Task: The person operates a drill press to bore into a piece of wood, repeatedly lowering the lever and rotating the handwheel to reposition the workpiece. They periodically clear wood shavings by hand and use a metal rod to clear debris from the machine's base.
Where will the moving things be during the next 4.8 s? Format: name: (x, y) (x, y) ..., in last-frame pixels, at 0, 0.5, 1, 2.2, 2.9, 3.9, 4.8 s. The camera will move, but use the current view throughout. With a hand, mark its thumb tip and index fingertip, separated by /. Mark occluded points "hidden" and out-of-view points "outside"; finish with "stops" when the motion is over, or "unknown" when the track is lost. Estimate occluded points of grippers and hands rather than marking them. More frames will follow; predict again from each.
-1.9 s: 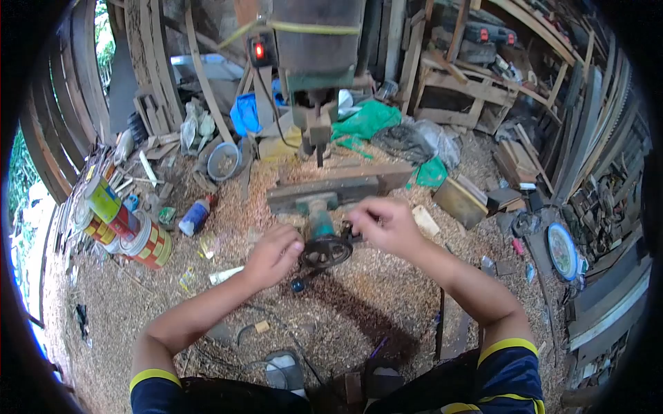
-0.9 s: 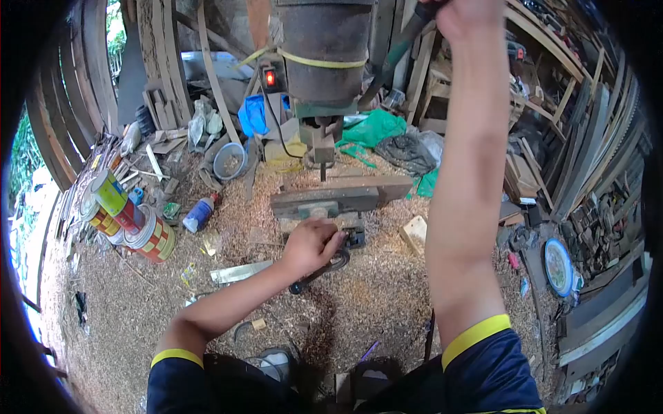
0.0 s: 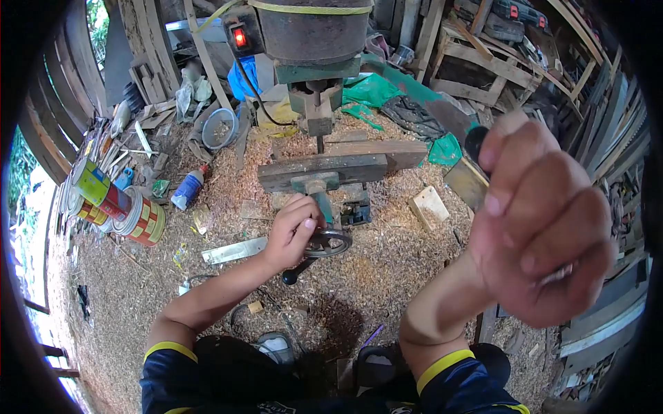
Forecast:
green drill press lever with black grip: (435, 103) (413, 130) (400, 146) outside outside outside (419, 110)
black metal handwheel: (324, 243) (324, 232) (323, 229) (318, 271) (322, 248) (327, 251) (326, 239)
left hand: (318, 221)/(316, 225) (304, 216)/(315, 223) (295, 214)/(315, 223) (340, 295)/(330, 242) (327, 303)/(332, 262) (325, 226)/(319, 229) (327, 223)/(319, 229)
right hand: (606, 272)/(534, 269) (485, 338)/(460, 305) (442, 324)/(419, 304) unknown

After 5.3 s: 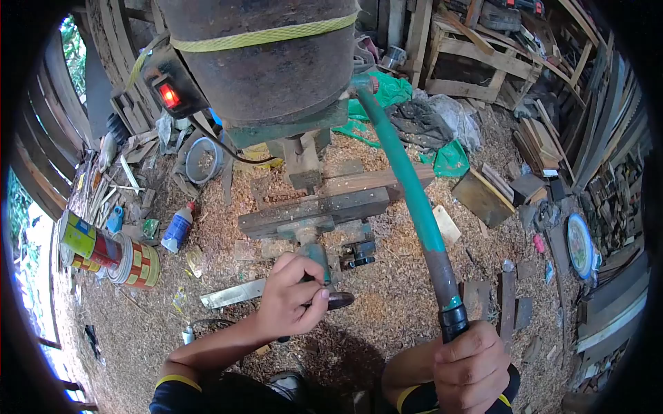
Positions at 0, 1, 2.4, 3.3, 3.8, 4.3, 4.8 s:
green drill press lever with black grip: (416, 205) hidden hidden (469, 217) (419, 208) (458, 269) hidden
black metal handwheel: (325, 300) (326, 323) (320, 339) (322, 312) (323, 300) (322, 318) (322, 322)
left hand: (324, 293)/(317, 297) (323, 311)/(320, 301) (311, 345)/(309, 280) (313, 303)/(312, 297) (313, 307)/(315, 293) (311, 300)/(309, 296) (316, 306)/(313, 291)

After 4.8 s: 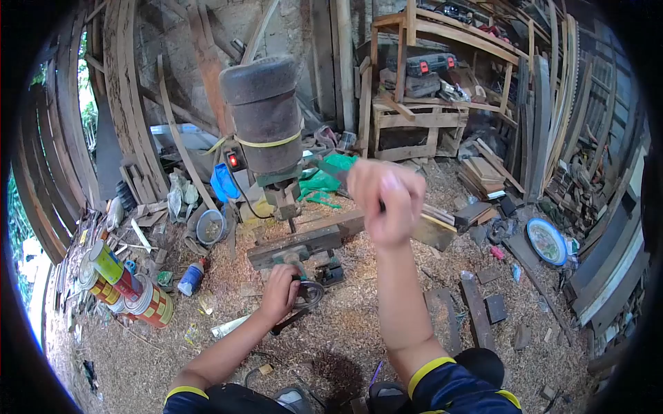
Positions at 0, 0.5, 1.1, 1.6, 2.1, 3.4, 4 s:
green drill press lever with black grip: (338, 172) (324, 98) (321, 107) (320, 110) (337, 175) (338, 190) (340, 140)
left hand: (300, 281)/(298, 273) (301, 289)/(293, 267) (311, 331)/(310, 311) (303, 280)/(299, 256) (300, 267)/(300, 273) (290, 272)/(289, 278) (288, 283)/(289, 277)
right hand: (382, 175)/(376, 213) (326, 4)/(331, 30) (328, 6)/(327, 32) (331, 4)/(330, 31) (379, 195)/(378, 213) (377, 252)/(374, 263) (355, 64)/(358, 115)

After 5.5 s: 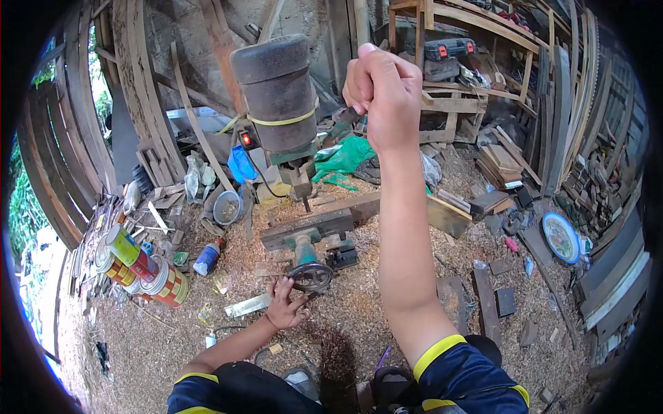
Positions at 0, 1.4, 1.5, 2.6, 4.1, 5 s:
green drill press lever with black grip: (347, 122) (354, 158) (355, 156) (352, 188) (349, 115) (340, 122)
left hand: (308, 316)/(307, 296) (302, 271)/(301, 248) (306, 270)/(308, 253) (309, 262)/(309, 260) (300, 289)/(290, 270) (314, 316)/(316, 301)
right hand: (367, 46)/(371, 96) (380, 152)/(384, 185) (381, 169)/(386, 193) (384, 258)/(382, 268) (343, 33)/(339, 67) (352, 32)/(363, 75)

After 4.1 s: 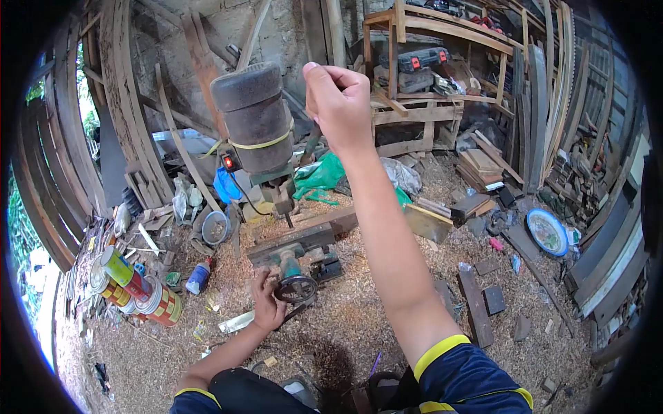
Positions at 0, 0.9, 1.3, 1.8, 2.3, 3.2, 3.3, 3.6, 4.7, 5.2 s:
green drill press lever with black grip: (313, 140) (305, 147) (308, 146) (327, 164) (326, 184) (329, 190) (330, 185) (319, 167) (303, 169) (302, 182)
left hand: (287, 300)/(276, 283) (303, 326)/(304, 312) (306, 328)/(309, 316) (294, 273)/(297, 265) (299, 272)/(302, 271) (294, 273)/(299, 273) (293, 274)/(298, 271) (263, 288)/(252, 267) (290, 318)/(282, 297) (294, 315)/(287, 294)
right hand: (304, 68)/(302, 97) (310, 66)/(322, 104) (311, 65)/(321, 103) (339, 194)/(351, 210) (347, 252)/(352, 259) (353, 252)/(353, 262) (349, 242)/(350, 251) (331, 144)/(342, 181) (345, 138)/(346, 179) (346, 194)/(351, 215)

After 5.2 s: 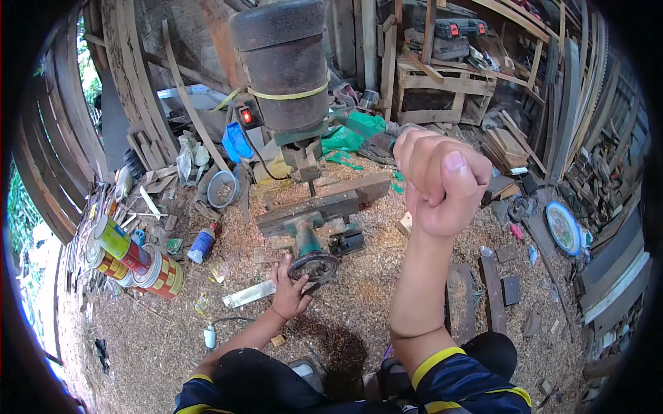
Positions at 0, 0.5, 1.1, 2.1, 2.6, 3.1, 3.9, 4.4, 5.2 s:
green drill press lever with black grip: (371, 137) (366, 163) (365, 174) (364, 87) (356, 91) (357, 93) (396, 78) (375, 125) (365, 171)
left hand: (312, 297)/(306, 273) (309, 288)/(293, 257) (306, 281)/(294, 254) (300, 294)/(289, 268) (302, 289)/(290, 265) (307, 294)/(293, 271) (302, 261)/(306, 252) (302, 252)/(304, 258) (301, 255)/(302, 259)
right hand: (446, 164)/(434, 193) (435, 254)/(419, 258) (427, 264)/(408, 272) outside/(419, 49) (423, 1)/(423, 59) (430, 2)/(423, 56) outside/(416, 57) (465, 167)/(433, 207) (415, 274)/(402, 272)

